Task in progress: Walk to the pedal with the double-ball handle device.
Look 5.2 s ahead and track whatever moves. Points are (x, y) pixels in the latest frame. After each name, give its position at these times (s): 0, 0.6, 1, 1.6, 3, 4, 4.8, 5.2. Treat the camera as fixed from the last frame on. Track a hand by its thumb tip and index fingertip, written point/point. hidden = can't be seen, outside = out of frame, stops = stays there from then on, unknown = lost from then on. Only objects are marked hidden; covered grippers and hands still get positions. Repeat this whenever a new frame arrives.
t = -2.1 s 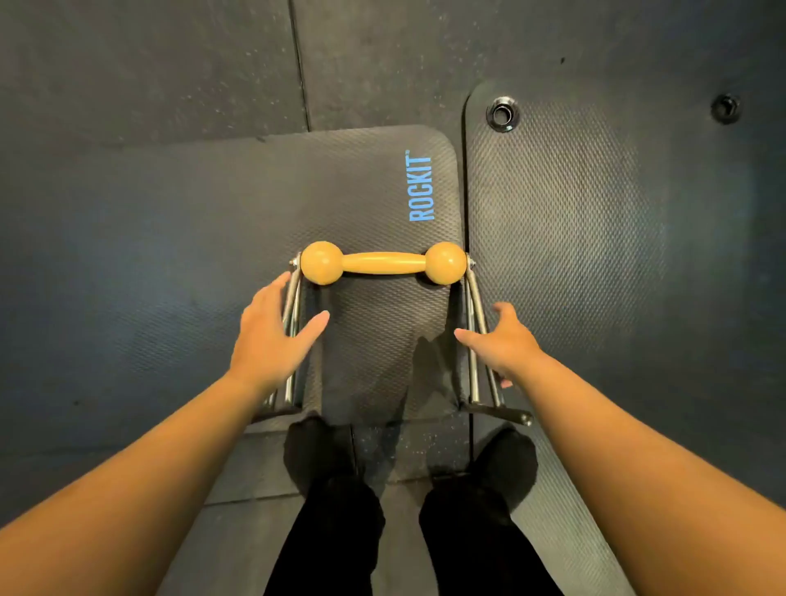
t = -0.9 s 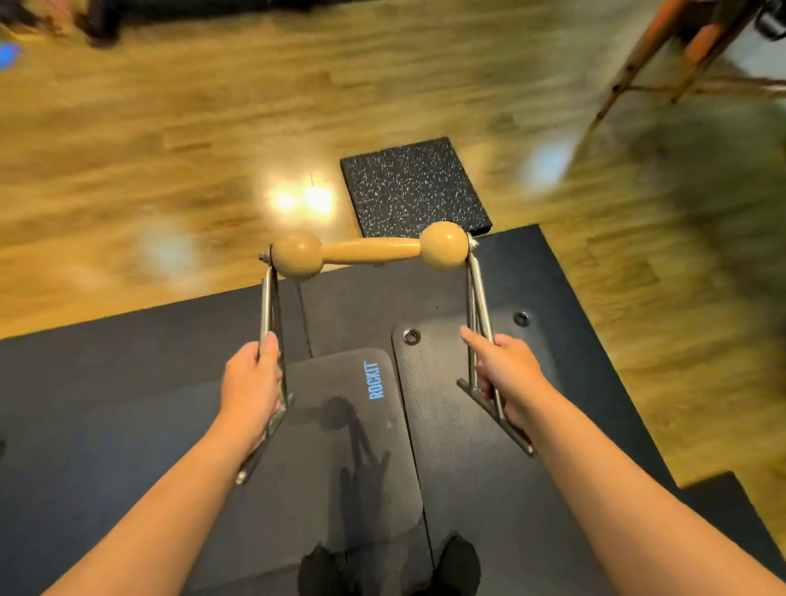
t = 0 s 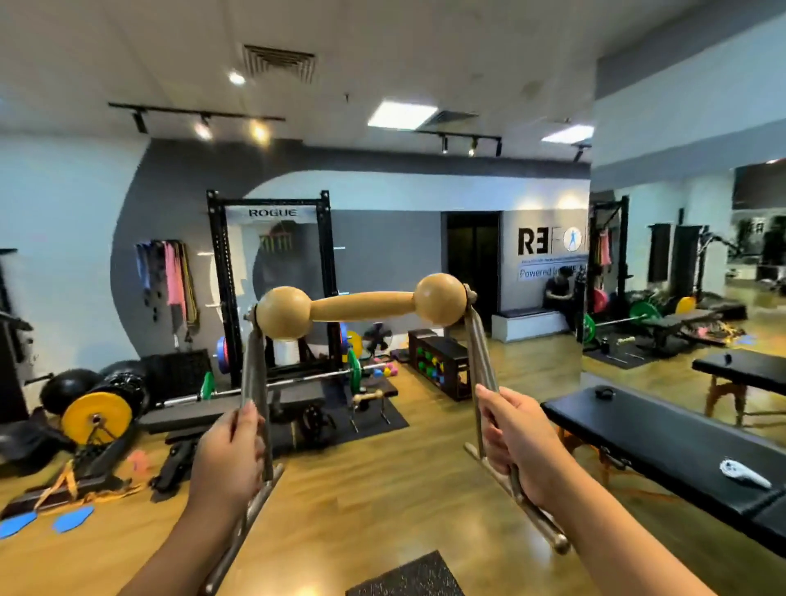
wooden double-ball handle device with metal legs: (364, 306) (433, 178) (450, 184) (406, 211) (356, 223) (284, 228) (182, 249) (139, 247)
left hand: (244, 400)/(264, 425) (305, 269)/(324, 303) (355, 276)/(371, 305) (342, 266)/(351, 285) (325, 250)/(330, 259) (267, 252)/(271, 260) (164, 270)/(168, 278) (124, 270)/(128, 277)
right hand: (476, 388)/(484, 407) (556, 277)/(565, 305) (564, 266)/(573, 290) (477, 265)/(481, 280) (391, 252)/(395, 258) (312, 254)/(315, 259) (211, 274)/(213, 280) (168, 271)/(172, 276)

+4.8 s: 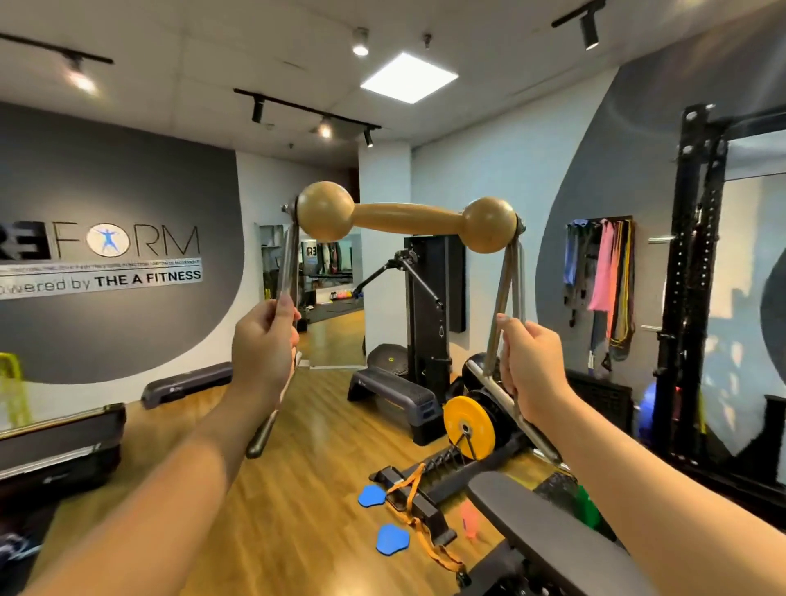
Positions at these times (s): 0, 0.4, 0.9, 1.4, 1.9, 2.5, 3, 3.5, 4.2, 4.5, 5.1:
wooden double-ball handle device with metal legs: (408, 219) (379, 220) (339, 242) (298, 246) (275, 244) (243, 247) (232, 250) (229, 250) (216, 253) (213, 255) (194, 260)
left hand: (284, 291)/(300, 319) (300, 275)/(310, 293) (284, 283)/(291, 297) (255, 279)/(261, 289) (241, 270)/(245, 278) (214, 268)/(218, 275) (208, 268)/(212, 274) (209, 266)/(212, 270) (196, 267)/(198, 271) (196, 268)/(198, 272) (179, 272)/(182, 277)
right hand: (500, 315)/(498, 340) (443, 281)/(447, 295) (387, 284)/(391, 294) (337, 277)/(338, 284) (309, 269)/(311, 276) (271, 268)/(272, 274) (257, 267)/(258, 273) (251, 265)/(251, 270) (234, 266)/(235, 270) (230, 266)/(231, 271) (211, 270)/(212, 275)

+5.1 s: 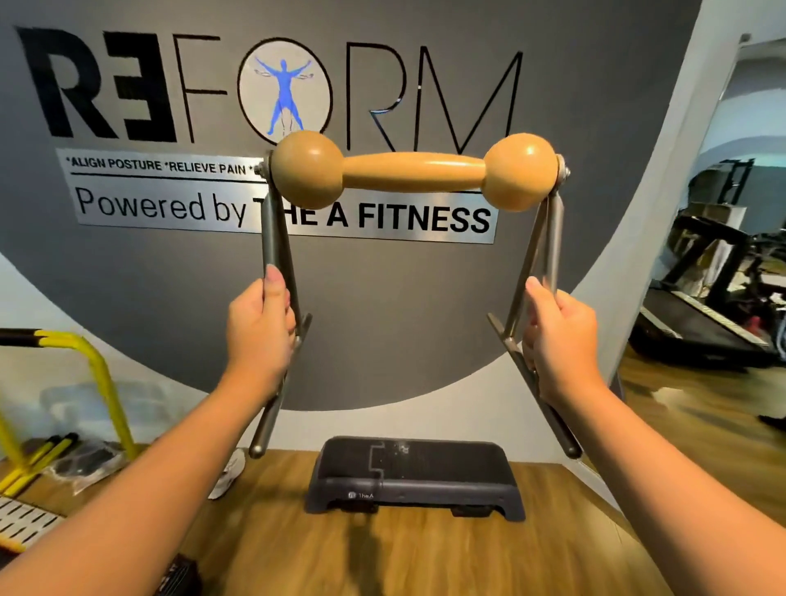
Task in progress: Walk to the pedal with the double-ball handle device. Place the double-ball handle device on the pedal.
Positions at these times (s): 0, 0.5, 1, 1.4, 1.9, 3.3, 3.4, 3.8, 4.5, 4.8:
wooden double-ball handle device with metal legs: (414, 172) (382, 227) (388, 260) (386, 307) (380, 369) (383, 418) (383, 421) (382, 423) (378, 400) (378, 400)
left hand: (272, 266)/(290, 307) (302, 276)/(310, 304) (335, 284)/(341, 304) (330, 323)/(341, 335) (338, 392)/(341, 396) (346, 436)/(349, 440) (346, 437)/(350, 441) (346, 437)/(352, 440) (357, 400)/(363, 408) (365, 344)/(367, 346)
right hand: (531, 278)/(524, 316) (440, 286)/(450, 300) (430, 301)/(434, 305) (420, 339)/(420, 339) (409, 394)/(407, 399) (406, 441)/(403, 443) (405, 442)/(404, 445) (406, 444)/(405, 444) (376, 412)/(376, 407) (381, 354)/(380, 342)

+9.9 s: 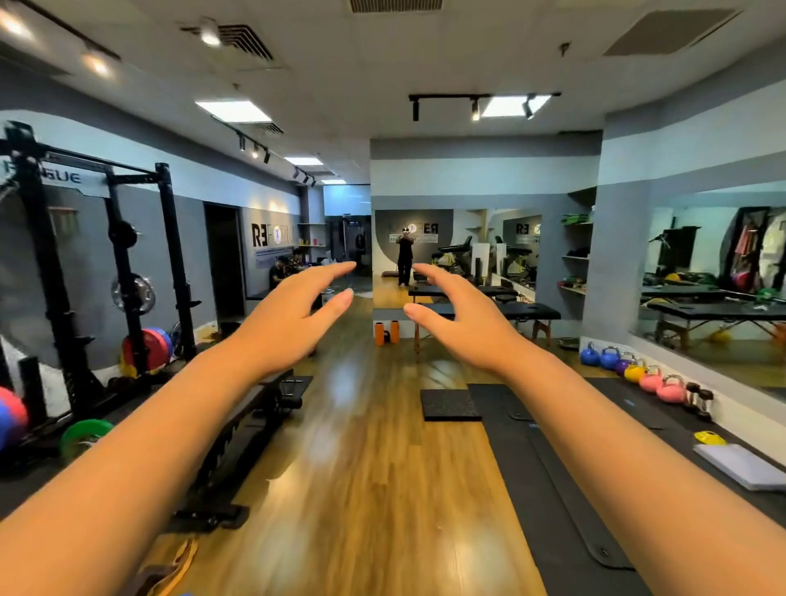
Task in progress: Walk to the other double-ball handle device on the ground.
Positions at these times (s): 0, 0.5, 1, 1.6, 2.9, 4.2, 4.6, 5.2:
left hand: (349, 288)/(353, 255) (367, 271)/(370, 253) (389, 266)/(392, 255) (404, 255)/(404, 247) (391, 245)/(391, 239) (356, 258)/(353, 254) (342, 260)/(338, 257) (314, 265)/(310, 261)
right hand: (407, 300)/(413, 259) (402, 268)/(407, 246) (414, 262)/(418, 246) (420, 257)/(422, 244) (401, 244)/(402, 237) (364, 257)/(362, 252) (348, 261)/(344, 256) (320, 267)/(316, 261)

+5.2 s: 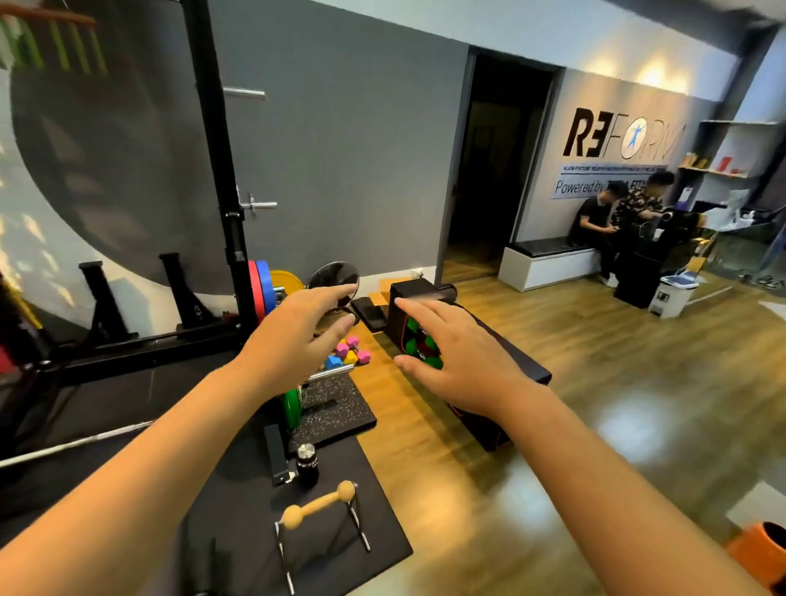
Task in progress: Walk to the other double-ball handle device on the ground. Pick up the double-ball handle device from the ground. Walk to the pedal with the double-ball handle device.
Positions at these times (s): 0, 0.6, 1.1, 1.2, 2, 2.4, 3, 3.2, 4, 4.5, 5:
wooden double-ball handle device with metal legs: (319, 504) (319, 504) (319, 504) (319, 504) (319, 504) (319, 504) (319, 507) (320, 507) (315, 462) (307, 377) (315, 229)
left hand: (349, 317)/(351, 281) (322, 357)/(315, 339) (317, 389)/(310, 374) (317, 397)/(308, 381) (307, 512)/(275, 488) (304, 543)/(266, 535) (286, 547)/(289, 549) (283, 546)/(291, 550) (283, 505)/(284, 521) (267, 426)/(271, 444) (245, 268)/(257, 291)
right hand: (395, 353)/(398, 293) (366, 357)/(363, 321) (329, 395)/(323, 363) (326, 403)/(320, 371) (340, 500)/(347, 461) (344, 521)/(363, 489) (349, 517)/(350, 520) (351, 517)/(351, 519) (355, 488)/(356, 489) (352, 400)/(362, 403) (376, 258)/(375, 277)

